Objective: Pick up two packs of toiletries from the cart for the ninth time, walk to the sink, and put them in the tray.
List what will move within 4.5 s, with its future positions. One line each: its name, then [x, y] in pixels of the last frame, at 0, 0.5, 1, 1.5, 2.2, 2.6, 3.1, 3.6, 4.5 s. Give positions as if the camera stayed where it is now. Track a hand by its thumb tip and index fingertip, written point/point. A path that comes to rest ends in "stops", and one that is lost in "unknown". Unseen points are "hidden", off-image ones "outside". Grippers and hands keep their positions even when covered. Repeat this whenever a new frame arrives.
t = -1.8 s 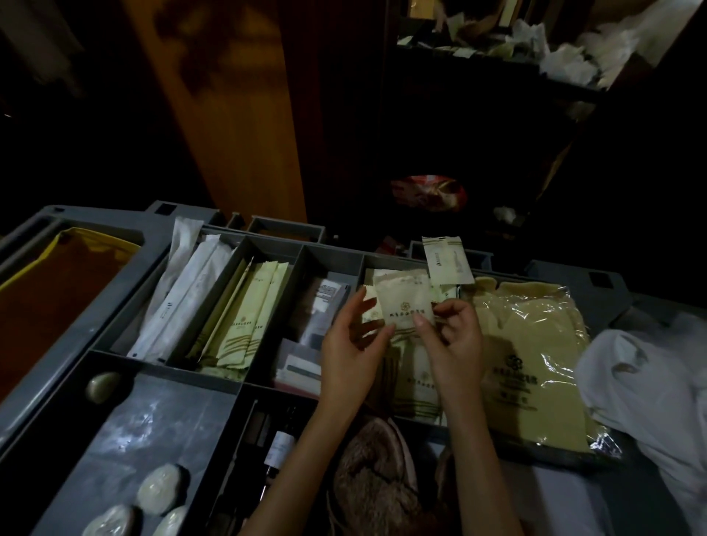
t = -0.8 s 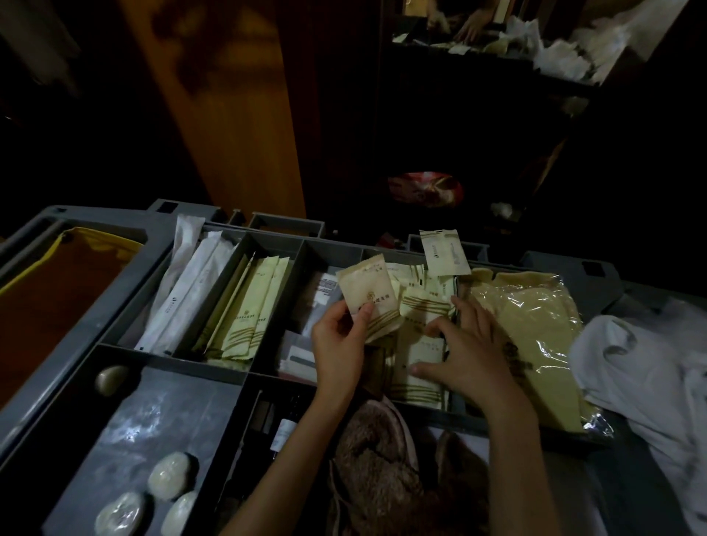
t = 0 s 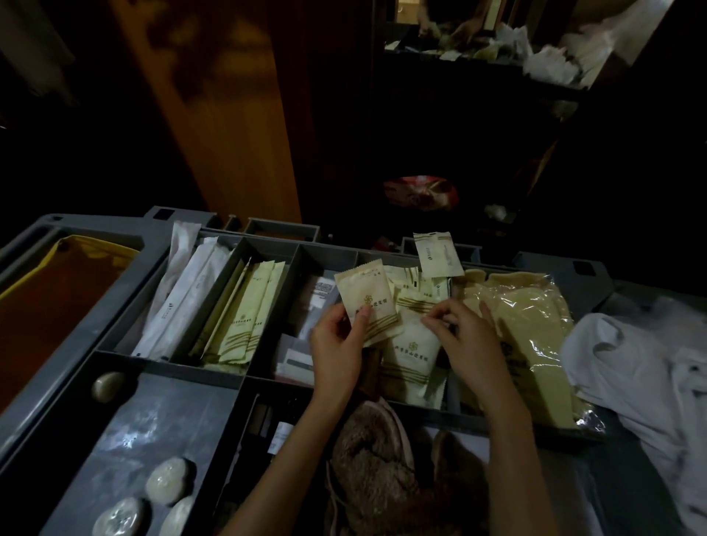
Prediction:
cream toiletry packet: [369, 301] [394, 320] [369, 309] [366, 309] [346, 382] [358, 381] outside hidden hidden
cream toiletry packet: [414, 346] [435, 327] [413, 306] [438, 298] [411, 395] [451, 413] outside hidden hidden
left hand: [364, 308]/[367, 300] [390, 318]/[392, 311] [368, 308]/[363, 301] [355, 312]/[359, 300] [333, 398]/[340, 378] [346, 399]/[351, 373] outside unknown
right hand: [422, 317]/[427, 321] [451, 297]/[453, 296] [418, 309]/[425, 289] [450, 306]/[453, 290] [421, 407]/[422, 382] [455, 433]/[466, 408] outside unknown

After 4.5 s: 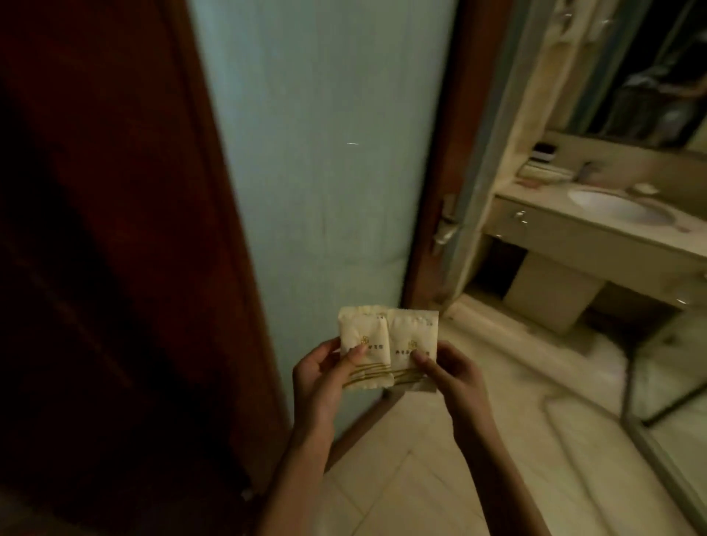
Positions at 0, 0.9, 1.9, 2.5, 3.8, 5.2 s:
cream toiletry packet: [366, 346] [551, 282] [566, 211] [570, 185] [539, 157] [545, 173]
cream toiletry packet: [414, 349] [584, 285] [601, 209] [595, 181] [552, 155] [554, 173]
left hand: [364, 354]/[360, 342] [560, 288]/[552, 275] [575, 212]/[566, 210] [577, 186]/[570, 185] [544, 156]/[542, 158] [545, 172]/[541, 173]
right hand: [413, 355]/[410, 342] [576, 290]/[577, 285] [599, 214]/[596, 216] [593, 186]/[591, 188] [554, 159]/[551, 162] [557, 177]/[557, 181]

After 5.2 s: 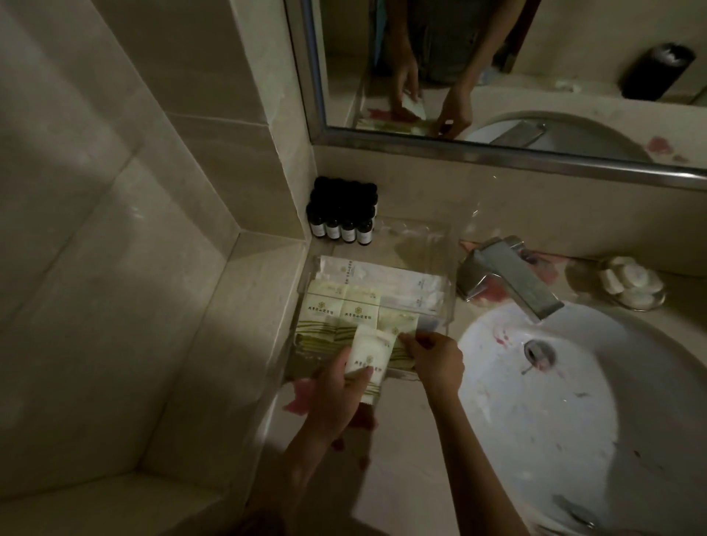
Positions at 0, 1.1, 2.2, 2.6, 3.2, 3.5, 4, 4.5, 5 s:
cream toiletry packet: [370, 362] [377, 359] [385, 359] [418, 366] [423, 347] [431, 347] [430, 343] [429, 345] [427, 349]
left hand: [369, 369]/[359, 348] [376, 361]/[374, 354] [384, 358]/[380, 347] [400, 390]/[400, 358] [408, 375]/[409, 340] [409, 371]/[412, 340] [411, 366]/[409, 329] [413, 373]/[410, 327] [419, 372]/[406, 316]
right hand: [407, 332]/[411, 336] [410, 322]/[418, 319] [404, 350]/[406, 347] [421, 359]/[439, 351] [433, 334]/[448, 329] [439, 341]/[453, 341] [431, 336]/[450, 341] [439, 342]/[442, 342] [443, 345]/[444, 345]

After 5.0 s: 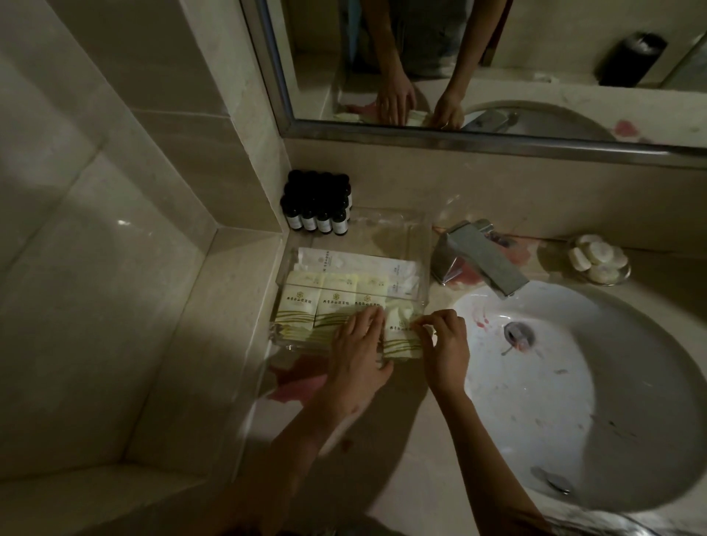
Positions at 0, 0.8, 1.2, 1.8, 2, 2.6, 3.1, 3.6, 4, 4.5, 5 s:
cream toiletry packet: [402, 330] [398, 327] [396, 308] [398, 310] [398, 311] [391, 312] stops
clear plastic toiletry tray: [349, 304] [349, 304] [349, 304] [349, 304] [349, 304] [349, 304] [351, 306] [350, 305] [350, 303] [353, 292] [355, 276]
left hand: [396, 354]/[381, 301] [396, 356]/[385, 298] [395, 354]/[386, 296] [394, 357]/[389, 301] [394, 358]/[388, 302] [383, 361]/[379, 310] [300, 347]/[285, 325] [297, 343]/[287, 334] [325, 334]/[292, 311] [319, 331]/[294, 300] [307, 309]/[302, 297]
right hand: [419, 328]/[421, 327] [416, 322]/[418, 320] [416, 311]/[418, 309] [403, 323]/[411, 306] [399, 320]/[406, 305] [411, 336]/[424, 313] [413, 360]/[418, 358] [399, 363]/[395, 359] [400, 359]/[396, 361] [400, 343]/[396, 348] [403, 324]/[399, 328]

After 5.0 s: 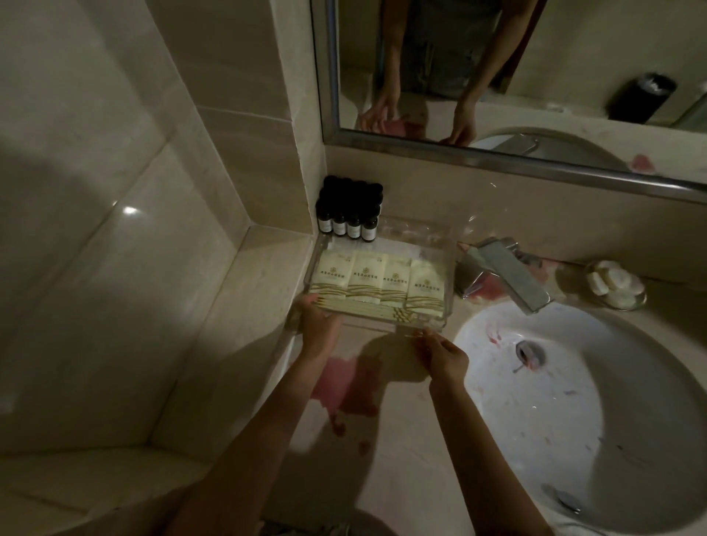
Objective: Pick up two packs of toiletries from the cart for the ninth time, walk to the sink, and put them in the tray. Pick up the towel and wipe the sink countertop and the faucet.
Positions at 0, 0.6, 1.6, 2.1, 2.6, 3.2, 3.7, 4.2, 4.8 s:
clear plastic toiletry tray: [380, 282] [383, 266] [382, 264] [382, 264] [382, 264] [382, 264] [382, 264] hidden hidden
left hand: [334, 311]/[332, 298] [340, 295]/[321, 275] [339, 321]/[333, 299] [393, 336]/[392, 319] [444, 384]/[447, 366] [414, 426]/[408, 414] outside outside unknown
right hand: [425, 333]/[421, 337] [423, 318]/[420, 316] [430, 328]/[428, 324] [455, 345]/[451, 344] [510, 387]/[508, 379] [443, 388]/[442, 383] outside outside unknown

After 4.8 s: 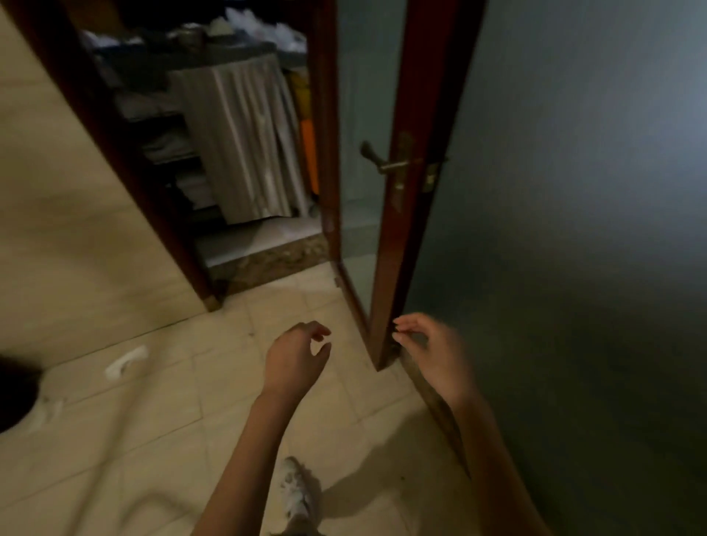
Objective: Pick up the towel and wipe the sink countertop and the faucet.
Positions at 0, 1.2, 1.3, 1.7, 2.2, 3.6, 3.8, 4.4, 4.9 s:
left hand: [329, 340]/[330, 329] [241, 149]/[240, 149] [244, 146]/[243, 146] [241, 137]/[239, 134] [216, 79]/[211, 74] [193, 49]/[181, 33] [192, 46]/[187, 37] [196, 46]/[189, 36] [189, 38]/[184, 28]
right hand: [394, 336]/[391, 325] [273, 144]/[271, 139] [275, 139]/[271, 135] [265, 128]/[266, 129] [232, 64]/[229, 59] [192, 41]/[191, 33] [193, 39]/[193, 38] [197, 32]/[203, 37] [191, 11]/[191, 18]

